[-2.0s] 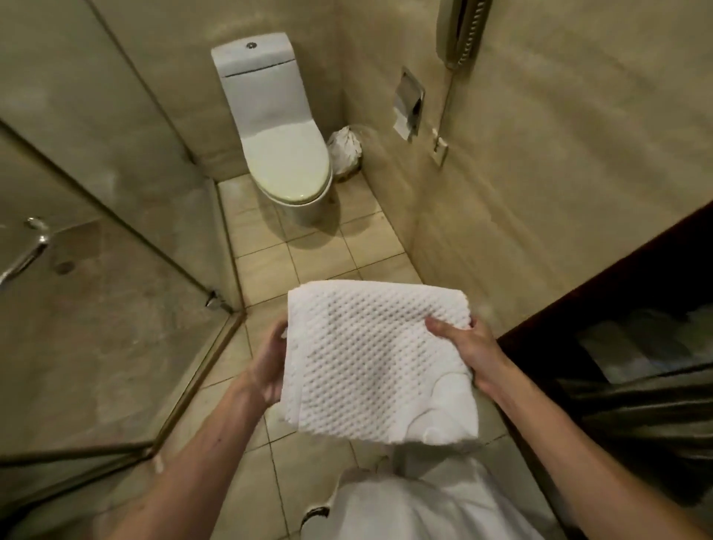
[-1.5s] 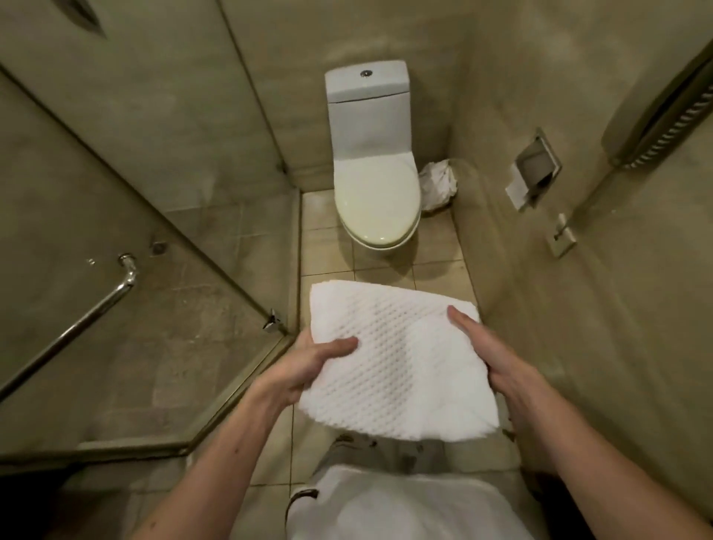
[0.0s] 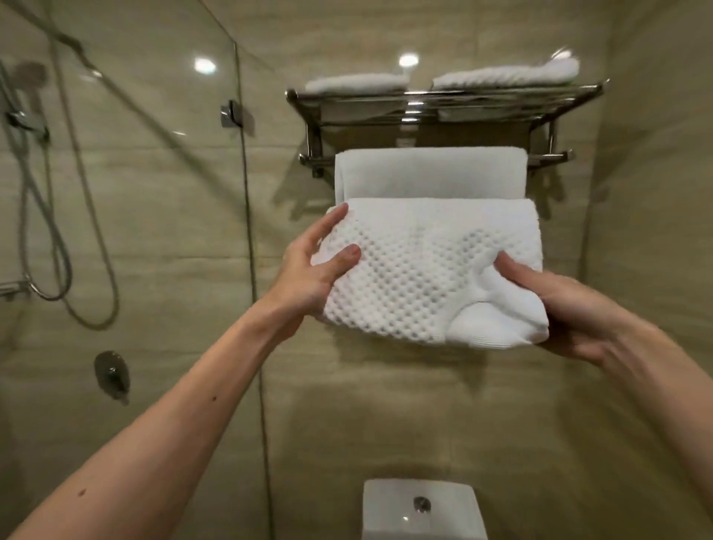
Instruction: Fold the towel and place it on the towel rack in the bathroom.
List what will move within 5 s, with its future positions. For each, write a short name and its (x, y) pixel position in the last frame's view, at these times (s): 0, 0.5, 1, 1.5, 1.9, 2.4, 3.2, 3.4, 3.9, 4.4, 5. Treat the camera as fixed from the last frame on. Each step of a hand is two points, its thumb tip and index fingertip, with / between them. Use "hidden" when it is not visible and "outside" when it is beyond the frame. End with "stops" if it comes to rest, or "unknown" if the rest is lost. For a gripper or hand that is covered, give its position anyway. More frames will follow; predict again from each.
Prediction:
white waffle-textured towel: (432, 271) (442, 145) (484, 25) (501, 53) (502, 56) hidden hidden hidden hidden hidden hidden
left hand: (360, 250)/(349, 207) (387, 125)/(385, 88) (445, 8)/outside (453, 38)/(454, 51) (458, 49)/(450, 64) (458, 274)/(436, 277) outside outside unknown
right hand: (498, 258)/(466, 269) (504, 133)/(486, 136) (553, 10)/outside (560, 35)/(557, 51) (546, 72)/(561, 67) (481, 304)/(500, 320) outside outside unknown

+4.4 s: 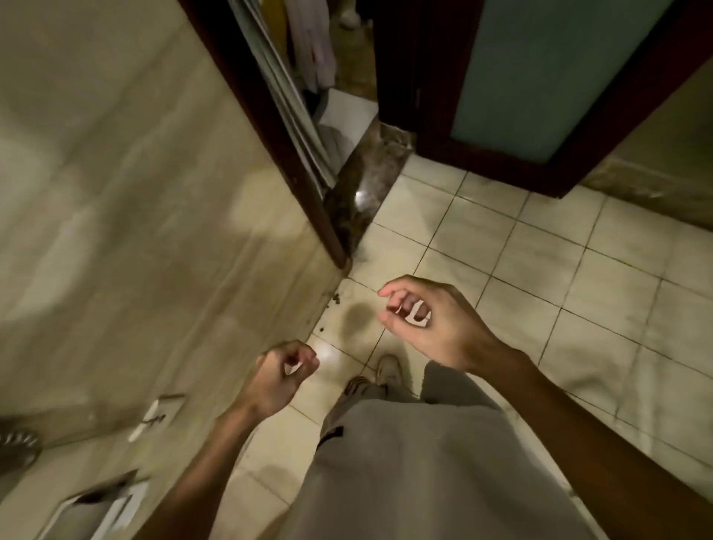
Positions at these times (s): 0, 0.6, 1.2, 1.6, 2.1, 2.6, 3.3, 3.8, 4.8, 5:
left hand: (317, 360)/(311, 367) (480, 99)/(476, 106) (357, 42)/(356, 46) outside outside outside outside outside outside outside
right hand: (380, 314)/(379, 298) (493, 176)/(493, 162) outside outside outside outside outside outside outside/(322, 18) outside/(335, 19)

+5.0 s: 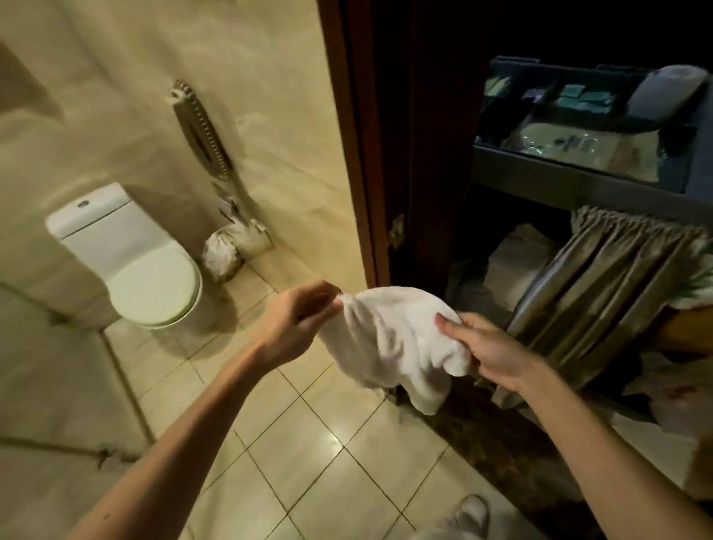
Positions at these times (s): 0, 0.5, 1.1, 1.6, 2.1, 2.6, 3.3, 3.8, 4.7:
white towel with red emblem: (396, 343) (269, 486) (192, 472) (134, 525) outside (177, 520) (198, 486) (196, 512) (209, 485)
left hand: (345, 298)/(347, 303) (237, 404)/(248, 405) (139, 444)/(154, 423) (141, 410)/(155, 431) (68, 481)/(119, 480) outside (97, 470)/(107, 485) (175, 485)/(186, 483) (195, 495)/(191, 481)
right hand: (429, 315)/(420, 326) (281, 362)/(275, 380) (193, 390)/(179, 398) (119, 454)/(187, 399) (67, 473)/(147, 465) (256, 382)/(275, 399) (277, 407)/(284, 430) (203, 461)/(209, 476) (213, 462)/(205, 481)

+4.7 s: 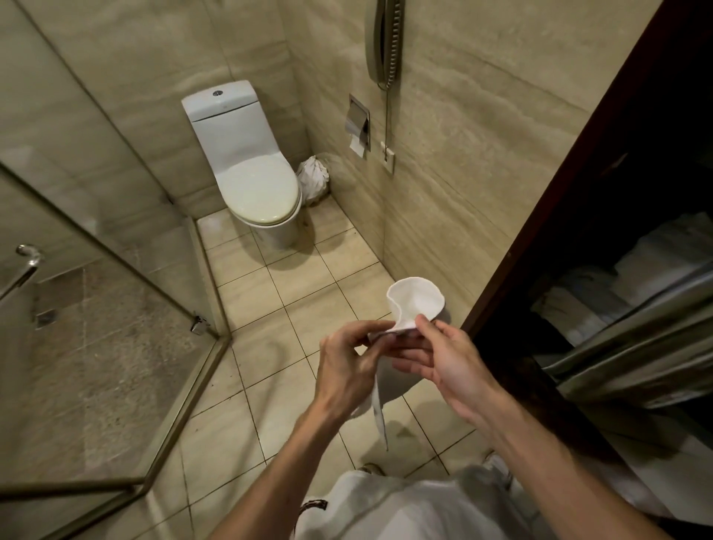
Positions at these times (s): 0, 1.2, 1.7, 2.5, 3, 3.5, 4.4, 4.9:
white towel with red emblem: (403, 334) (374, 354) (399, 345) (384, 335) (419, 338) (385, 347) (403, 358) (384, 344)
left hand: (392, 337)/(396, 323) (309, 312)/(314, 302) (342, 283)/(342, 298) (338, 247)/(343, 259) (323, 308)/(388, 347) (359, 311)/(377, 319) (375, 334)/(365, 300) (350, 294)/(350, 268)
right hand: (415, 315)/(400, 329) (413, 326)/(427, 321) (450, 320)/(451, 307) (433, 306)/(389, 300) (494, 252)/(442, 262) (466, 289)/(421, 291) (431, 348)/(423, 342) (434, 302)/(438, 259)

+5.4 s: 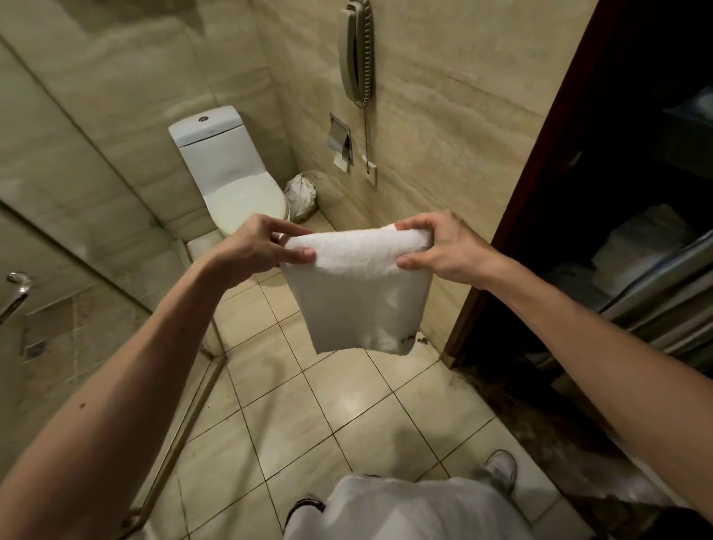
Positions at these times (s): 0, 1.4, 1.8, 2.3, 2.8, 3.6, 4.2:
white towel with red emblem: (359, 287) (379, 345) (400, 366) (393, 374) (390, 201) (340, 268) (299, 300)
left hand: (316, 257)/(317, 237) (314, 232)/(325, 251) (314, 309)/(358, 320) (344, 341)/(352, 346) (311, 215)/(320, 179) (247, 230)/(243, 223) (243, 288)/(269, 297)
right hand: (395, 263)/(394, 223) (423, 319)/(391, 314) (434, 306)/(399, 310) (435, 350)/(419, 326) (461, 211)/(439, 165) (431, 205)/(423, 248) (327, 278)/(328, 272)

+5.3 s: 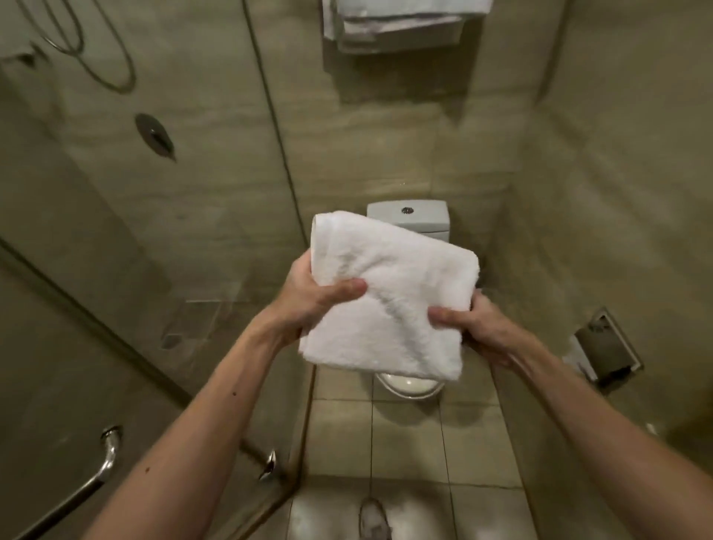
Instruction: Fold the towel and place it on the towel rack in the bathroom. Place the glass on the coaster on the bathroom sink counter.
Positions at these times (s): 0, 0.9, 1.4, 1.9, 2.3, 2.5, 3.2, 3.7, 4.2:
white towel with red emblem: (390, 297) outside outside outside outside outside hidden hidden hidden
left hand: (364, 290)/(354, 261) outside outside outside outside outside (374, 78)/(354, 82) (412, 200)/(395, 195) (490, 349)/(478, 335)
right hand: (422, 317)/(422, 295) outside outside outside outside outside (371, 104)/(375, 94) (407, 196)/(417, 195) (457, 366)/(477, 377)

